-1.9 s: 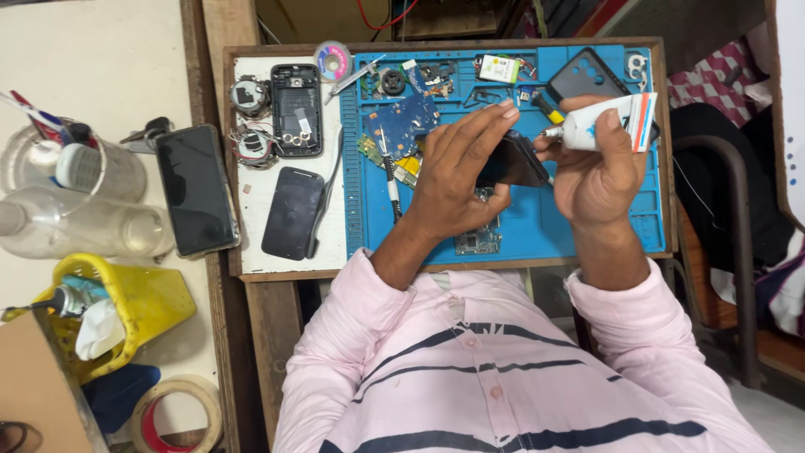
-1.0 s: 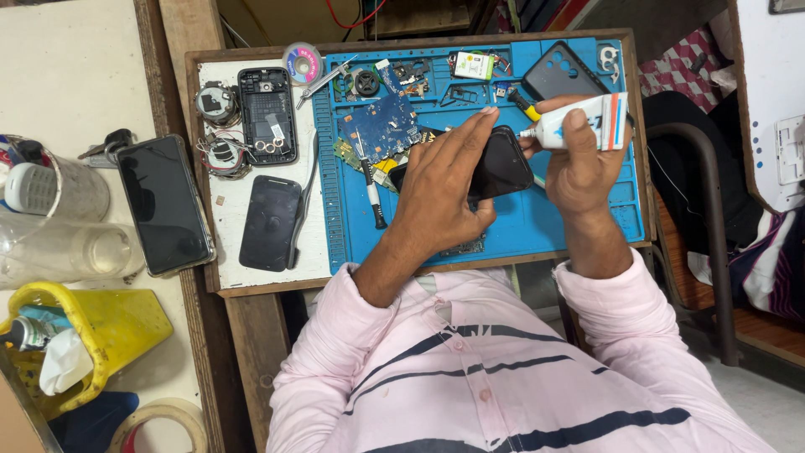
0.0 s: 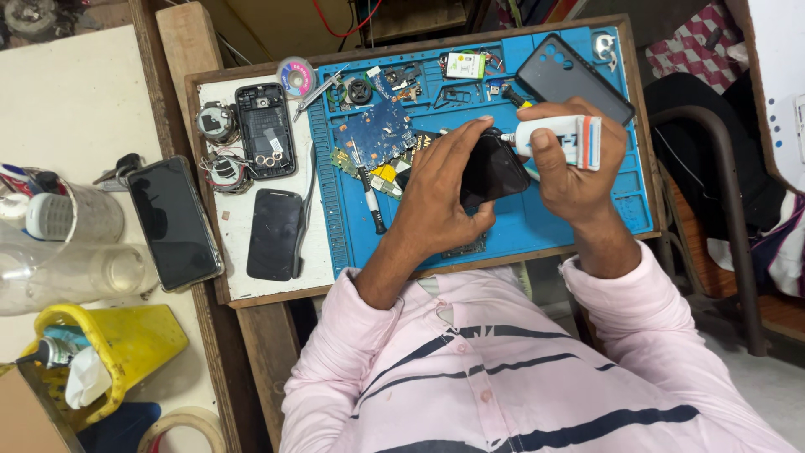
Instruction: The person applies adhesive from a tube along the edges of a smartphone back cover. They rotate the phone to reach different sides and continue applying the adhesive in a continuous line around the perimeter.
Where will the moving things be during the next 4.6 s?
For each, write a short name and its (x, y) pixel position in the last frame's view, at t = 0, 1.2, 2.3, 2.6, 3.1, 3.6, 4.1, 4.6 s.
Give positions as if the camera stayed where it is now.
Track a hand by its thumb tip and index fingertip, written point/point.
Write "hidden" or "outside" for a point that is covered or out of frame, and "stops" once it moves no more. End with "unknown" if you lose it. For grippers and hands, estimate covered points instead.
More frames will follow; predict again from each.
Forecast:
dark blue smartphone: (484, 170) (493, 164) (462, 149) (455, 130) (482, 130) (520, 142) (514, 148) (506, 146)
white adhesive tube: (557, 140) (563, 141) hidden hidden (578, 61) (591, 117) (585, 128) (572, 139)
left hand: (485, 205)/(485, 118) (492, 198)/(495, 114) (483, 190)/(453, 97) (472, 156)/(439, 84) (504, 153)/(470, 81) (532, 167)/(512, 97) (526, 168)/(511, 98) (522, 165)/(508, 93)
right hand: (533, 131)/(525, 113) (540, 128)/(532, 111) outside unknown

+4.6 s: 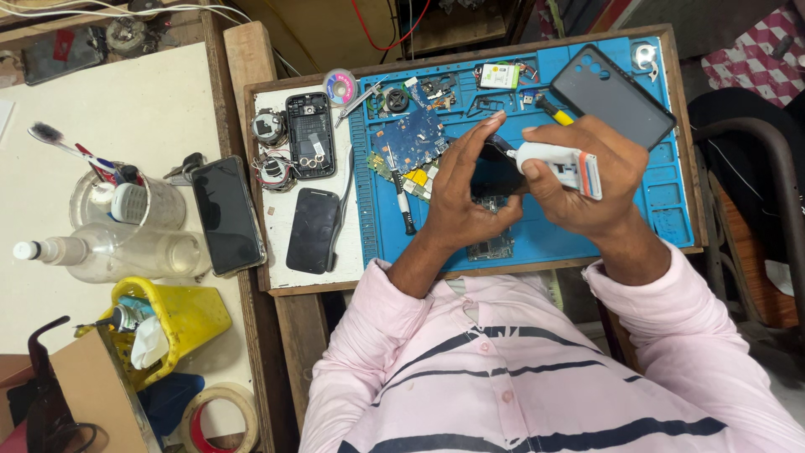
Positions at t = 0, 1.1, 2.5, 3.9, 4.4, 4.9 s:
dark blue smartphone: (494, 172) (485, 173) (499, 167) (493, 186) (492, 184) (495, 189)
white adhesive tube: (557, 167) (550, 12) (609, 146) (577, 229) (576, 225) (581, 222)
left hand: (515, 192)/(493, 119) (505, 194)/(468, 118) (518, 196)/(486, 111) (534, 206)/(478, 161) stops
right hand: (523, 160)/(533, 132) (543, 9)/outside (598, 148)/(574, 130) (542, 230)/(550, 192) (543, 224)/(550, 193) (548, 218)/(553, 192)

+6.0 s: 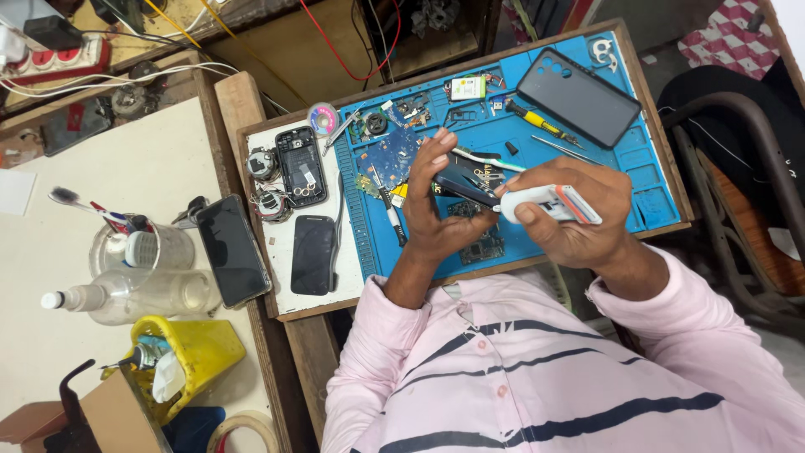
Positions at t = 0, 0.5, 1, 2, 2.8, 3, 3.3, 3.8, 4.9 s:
dark blue smartphone: (467, 184) (465, 183) (463, 185) (463, 178) (468, 167) (468, 167) (470, 166) (480, 180) (449, 153)
white adhesive tube: (548, 205) (555, 207) (559, 185) (534, 201) (537, 185) (534, 183) (536, 179) (538, 181) (512, 162)
left hand: (503, 200)/(444, 160) (506, 203)/(442, 157) (496, 208)/(445, 130) (494, 206)/(451, 131) (499, 201)/(452, 125) (498, 201)/(451, 124) (499, 200)/(452, 122) (498, 202)/(454, 125) (485, 187)/(445, 132)
right hand: (515, 204)/(516, 186) (522, 205)/(520, 186) (545, 196)/(524, 163) (508, 206)/(508, 173) (510, 188)/(513, 160) (509, 185)/(510, 155) (510, 181)/(511, 154) (513, 181)/(513, 157) (496, 171)/(495, 143)

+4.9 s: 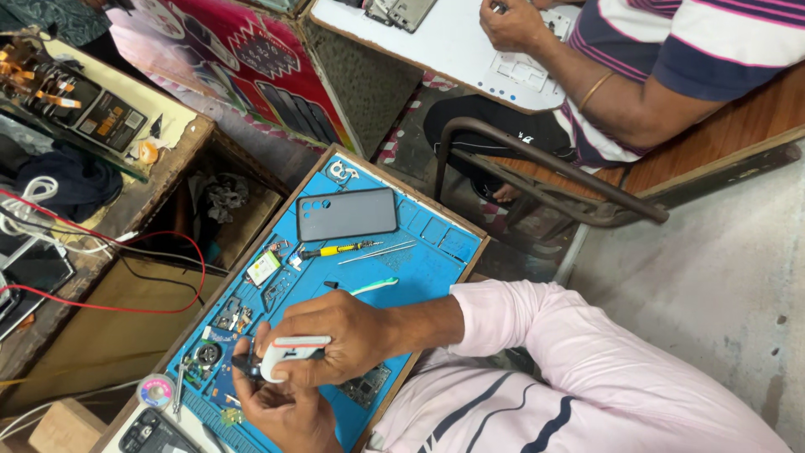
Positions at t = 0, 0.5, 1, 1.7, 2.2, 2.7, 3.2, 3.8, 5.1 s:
dark blue smartphone: (254, 365) (287, 358) (290, 356) (289, 346) (277, 357) (280, 361) (299, 354) (282, 360) (275, 364)
white adhesive tube: (292, 354) (314, 271) (319, 303) (322, 311) (315, 311) (315, 312) (319, 305) (287, 343) (275, 357)
left hand: (304, 371)/(245, 341) (273, 359)/(233, 341) (277, 358)/(237, 337) (294, 357)/(238, 337) (231, 381)/(217, 341) (246, 375)/(221, 348) (253, 371)/(235, 344) stops
right hand: (280, 377)/(263, 352) (308, 278)/(289, 266) (319, 354)/(295, 300) (338, 365)/(302, 308) (332, 360)/(296, 301) (332, 362)/(294, 304) (335, 352)/(299, 295) (279, 359)/(266, 347) (265, 369)/(254, 355)

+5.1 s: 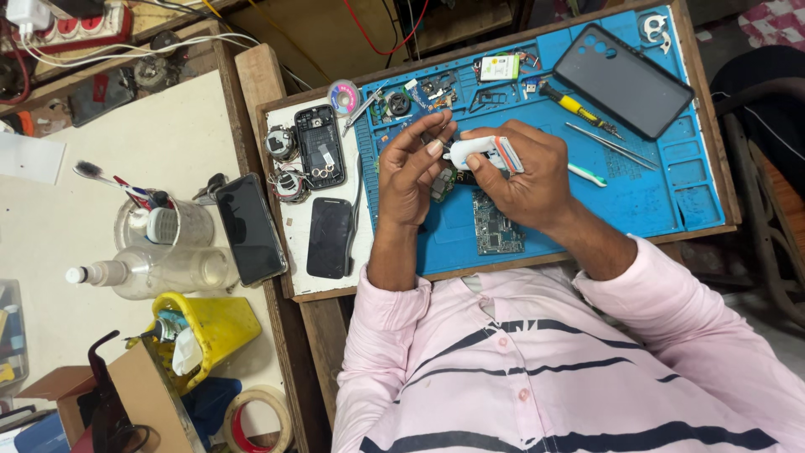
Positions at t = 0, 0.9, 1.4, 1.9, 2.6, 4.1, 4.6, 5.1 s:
dark blue smartphone: (453, 161) (456, 160) (456, 159) (457, 160) (462, 156) (467, 165) stops
white adhesive tube: (484, 154) (488, 153) (490, 152) (497, 154) (504, 148) (529, 171) (535, 178) (545, 183)
right hand: (469, 156)/(468, 135) (472, 154)/(470, 136) (475, 155)/(472, 139) (482, 158)/(478, 142) (492, 152)/(484, 136) (512, 173)/(507, 156) (518, 179)/(514, 164) (528, 185)/(525, 170)

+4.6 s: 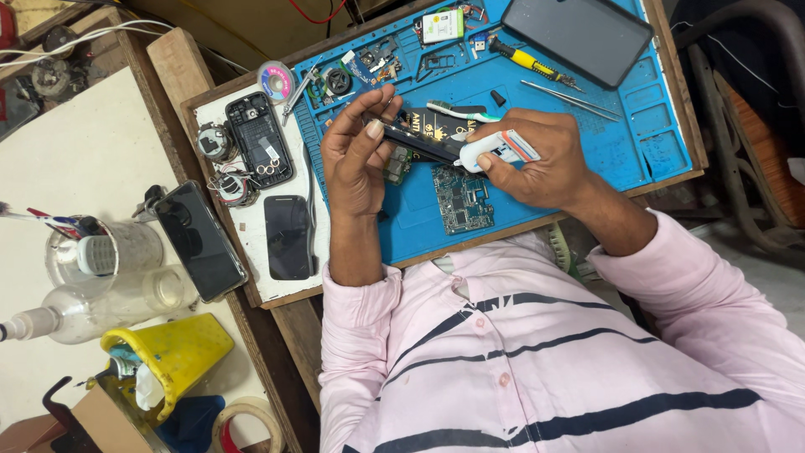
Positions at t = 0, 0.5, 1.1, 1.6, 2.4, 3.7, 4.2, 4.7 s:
dark blue smartphone: (424, 145) (429, 146) (429, 148) (433, 149) (433, 151) (408, 138) (407, 139) (396, 133)
white adhesive tube: (497, 151) (508, 155) (518, 163) (528, 167) (538, 171) (563, 144) (546, 158) (589, 132)
left hand: (375, 126)/(376, 94) (376, 126)/(379, 94) (374, 129)/(377, 96) (375, 127)/(377, 97) (375, 127)/(378, 97) (324, 133)/(355, 112) (323, 136)/(352, 109) (316, 166)/(321, 129)
right hand: (479, 155)/(473, 138) (491, 160)/(486, 142) (501, 166)/(496, 149) (511, 171)/(506, 154) (519, 174)/(516, 158) (548, 155)/(533, 125) (521, 167)/(513, 135) (568, 147)/(552, 120)

